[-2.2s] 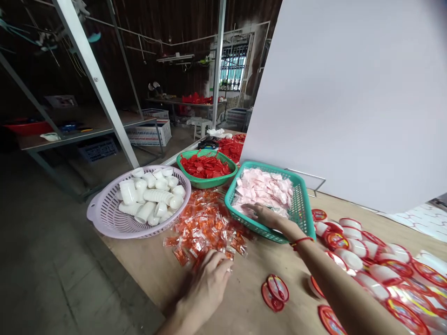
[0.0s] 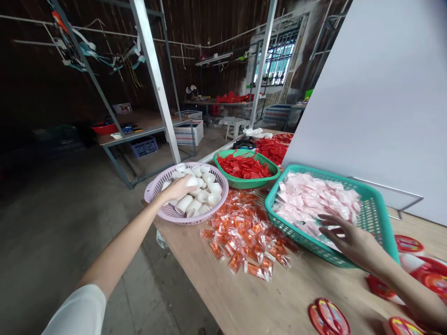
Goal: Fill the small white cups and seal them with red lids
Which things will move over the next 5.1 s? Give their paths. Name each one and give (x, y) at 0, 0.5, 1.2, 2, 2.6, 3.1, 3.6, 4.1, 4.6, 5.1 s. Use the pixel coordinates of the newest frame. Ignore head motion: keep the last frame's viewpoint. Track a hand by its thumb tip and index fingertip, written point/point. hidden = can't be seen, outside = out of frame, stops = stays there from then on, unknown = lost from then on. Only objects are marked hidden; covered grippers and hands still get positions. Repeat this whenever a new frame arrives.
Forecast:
stack of white cups: (187, 183) (221, 212) (293, 273) (280, 278) stops
small white cup: hidden hidden outside (296, 308) (296, 323) (260, 299) (267, 303) (298, 322) outside outside
pink packet: hidden hidden hidden hidden (297, 321) (260, 301) (267, 304) hidden hidden hidden
orange sauce packet: hidden hidden hidden hidden hidden hidden hidden (309, 325) outside outside
right hand: (320, 228)/(319, 219) (258, 223)/(254, 205) outside/(386, 321) (320, 220)/(321, 220) (303, 311)/(288, 308) (299, 260)/(294, 263) (298, 257)/(293, 256) (328, 322)/(311, 314) outside/(327, 333) outside

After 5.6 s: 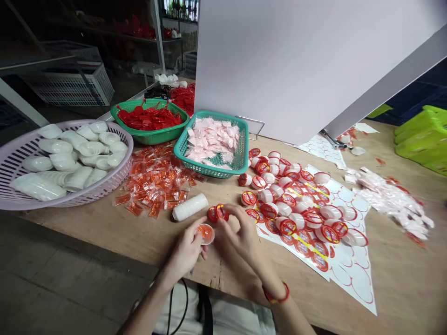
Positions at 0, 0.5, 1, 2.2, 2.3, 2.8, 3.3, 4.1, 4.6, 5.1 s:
stack of white cups: (190, 207) (190, 207) (190, 207) (190, 207) (190, 207) (190, 207) (190, 207) (211, 207) (206, 190) (197, 189)
small white cup: (205, 234) (219, 235) (220, 238) (225, 242) (226, 242) (233, 244) (231, 260) hidden hidden hidden
small white cup: hidden hidden hidden hidden hidden hidden hidden (209, 214) (235, 197) (210, 228)
red lid: (221, 213) (222, 229) (225, 233) (226, 232) (226, 232) (233, 236) (236, 256) hidden hidden hidden
left hand: (206, 230)/(209, 218) (218, 232)/(222, 216) (219, 229)/(226, 218) (221, 244)/(224, 225) (219, 239)/(225, 225) (226, 238)/(228, 231) (227, 236)/(228, 228) (203, 219)/(210, 200) (206, 200)/(211, 177) (214, 237)/(212, 218)
right hand: (218, 220)/(217, 212) (221, 244)/(221, 228) (225, 242)/(225, 237) (223, 248)/(225, 232) (225, 248)/(226, 231) (233, 250)/(231, 234) (238, 264)/(239, 255) (206, 216)/(209, 199) (230, 198)/(231, 189) (220, 235)/(216, 219)

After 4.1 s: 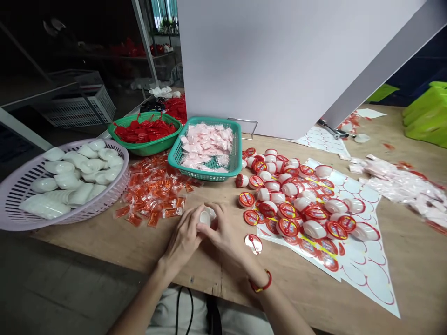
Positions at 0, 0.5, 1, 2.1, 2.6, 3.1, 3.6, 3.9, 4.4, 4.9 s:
stack of white cups: (207, 212) (202, 195) (194, 194) stops
small white cup: (205, 220) (230, 200) (204, 234) (191, 234) (161, 220) (164, 215) (172, 220) (169, 228) (157, 233) (152, 232)
pink packet: hidden hidden hidden hidden (202, 165) (170, 210) (175, 217) (169, 228) (157, 233) (151, 231)
left hand: (200, 225)/(205, 205) (204, 206)/(206, 182) (210, 243)/(207, 223) (186, 229)/(197, 225) (154, 212)/(164, 209) (163, 210)/(170, 206) (172, 218)/(177, 214) (170, 225)/(173, 215) (161, 232)/(163, 223) (155, 228)/(157, 223)
right hand: (201, 222)/(204, 204) (224, 202)/(226, 193) (213, 241)/(210, 224) (222, 167)/(221, 167) (204, 164)/(204, 166) (174, 214)/(173, 220) (177, 227)/(170, 215) (185, 227)/(179, 217) (202, 201)/(200, 196) (176, 215)/(170, 216)

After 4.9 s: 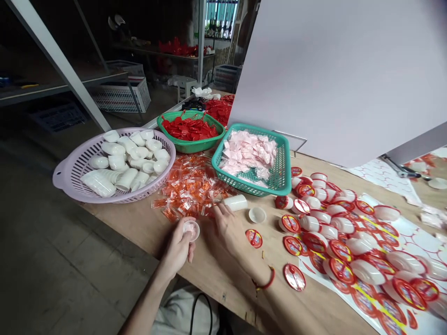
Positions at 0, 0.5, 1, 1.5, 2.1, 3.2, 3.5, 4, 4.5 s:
small white cup: (191, 231) (213, 237) (223, 241) (219, 237) (245, 252) (266, 262) (325, 238) hidden hidden
small white cup: (257, 215) (257, 215) (257, 215) (257, 215) (257, 215) (257, 215) (257, 215) (261, 212) (217, 234)
red lid: (254, 238) (254, 238) (254, 238) (254, 238) (244, 243) (261, 251) (319, 228) hidden hidden
orange sauce packet: hidden (218, 231) (223, 238) (217, 235) hidden hidden hidden hidden hidden
left hand: (196, 228)/(195, 223) (215, 229)/(217, 224) (230, 240)/(228, 228) (228, 234)/(224, 228) (246, 249)/(253, 235) (258, 260)/(253, 241) (254, 245)/(254, 233) (249, 214)/(259, 203) (228, 240)/(221, 220)
right hand: (215, 220)/(208, 219) (226, 230)/(223, 222) (237, 241)/(225, 237) (246, 246)/(237, 241) (244, 262)/(242, 240) (279, 280)/(272, 255) (332, 248)/(328, 233) (271, 221)/(265, 211) (292, 217)/(285, 217)

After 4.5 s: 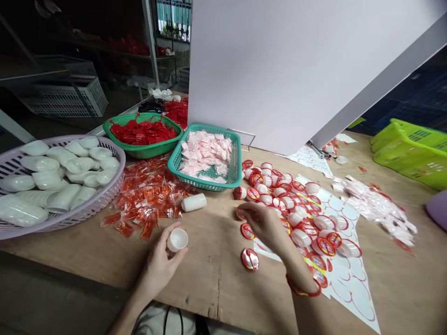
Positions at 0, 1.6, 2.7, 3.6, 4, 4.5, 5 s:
small white cup: (177, 240) (158, 228) (152, 242) (185, 246) (212, 257) (220, 256) (223, 260)
red lid: (249, 259) (249, 259) (249, 259) (249, 259) (251, 257) (225, 250) (225, 250)
pink packet: hidden (155, 226) (148, 242) hidden hidden hidden hidden
orange sauce packet: hidden hidden (159, 232) (187, 246) (213, 257) hidden hidden
left hand: (187, 244)/(181, 225) (155, 230)/(162, 220) (136, 231)/(160, 228) (188, 238)/(188, 231) (221, 254)/(219, 245) (219, 249)/(227, 234) (229, 264)/(223, 247)
right hand: (240, 209)/(235, 210) (164, 229)/(156, 233) (161, 225)/(156, 229) (205, 262)/(200, 239) (245, 261)/(245, 259) (223, 271)/(225, 256) (234, 268)/(229, 252)

